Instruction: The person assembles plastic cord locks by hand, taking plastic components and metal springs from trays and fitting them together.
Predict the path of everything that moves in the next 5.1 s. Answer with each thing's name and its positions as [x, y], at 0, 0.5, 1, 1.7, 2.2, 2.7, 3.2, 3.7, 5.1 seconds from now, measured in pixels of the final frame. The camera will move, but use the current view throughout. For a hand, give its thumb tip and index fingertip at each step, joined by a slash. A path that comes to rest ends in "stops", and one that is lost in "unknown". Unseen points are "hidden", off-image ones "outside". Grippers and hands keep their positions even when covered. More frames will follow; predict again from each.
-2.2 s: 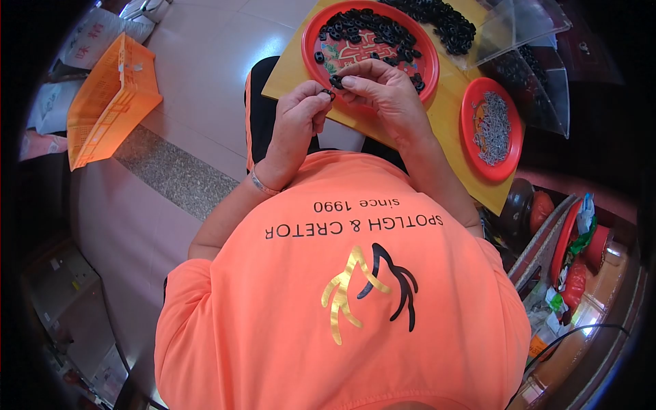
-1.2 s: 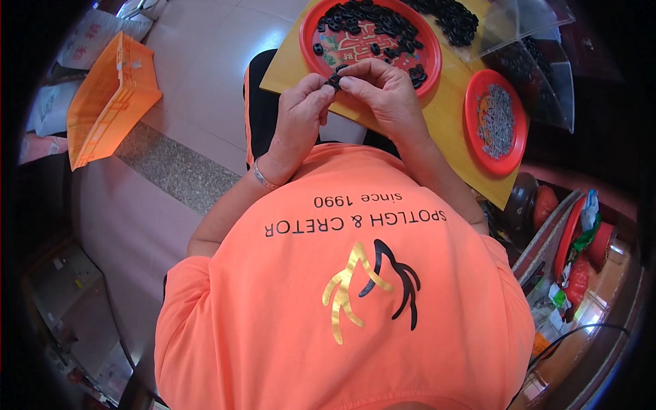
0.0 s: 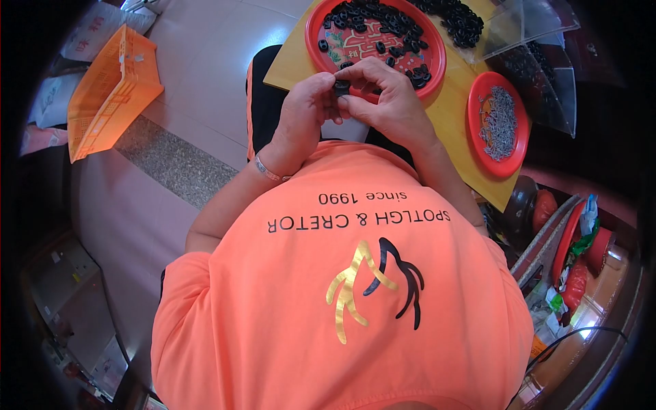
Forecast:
black plastic cord lock housing: [341, 87] [345, 91] [345, 97] [347, 94] [520, 55] hidden hidden hidden hidden
left hand: [326, 78]/[343, 87] [329, 84]/[344, 93] [327, 92]/[346, 102] [329, 89]/[341, 104] [377, 87]/[388, 95] [372, 97]/[381, 105] [372, 100]/[383, 108] [335, 91]/[347, 98] [330, 89]/[343, 95]
right hand: [344, 99]/[341, 76] [340, 102]/[344, 84] [340, 111]/[344, 89] [343, 107]/[347, 89] [512, 61]/[516, 55] [499, 117]/[499, 111] [486, 113]/[488, 112] [488, 118]/[489, 115] [402, 50]/[404, 46]

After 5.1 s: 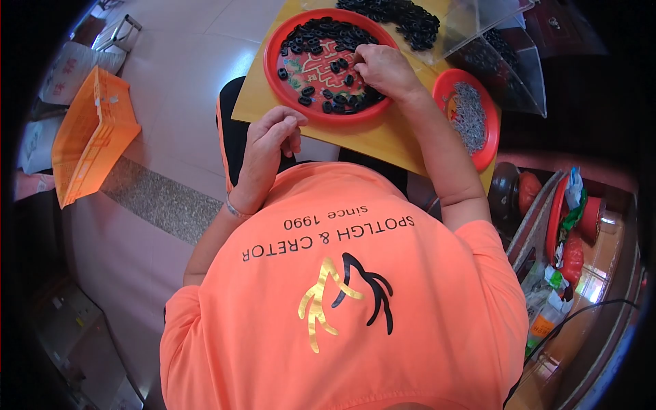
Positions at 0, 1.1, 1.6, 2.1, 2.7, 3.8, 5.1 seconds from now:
black plastic cord lock plunger: hidden hidden [323, 93] [315, 102] [306, 81] [269, 92] [304, 113]
small metal spring: hidden hidden [340, 87] [322, 102] [319, 84] hidden hidden
left hand: [290, 119]/[304, 123] [326, 90]/[342, 103] [317, 96]/[325, 104] [312, 106]/[320, 119] [305, 86]/[313, 96] [263, 92]/[274, 104] [300, 117]/[309, 127]
right hand: [358, 65]/[360, 61] [338, 111]/[346, 93] [349, 92]/[344, 81] [330, 97]/[330, 96] [329, 78]/[321, 71] [319, 103]/[320, 95] [312, 97]/[311, 105]

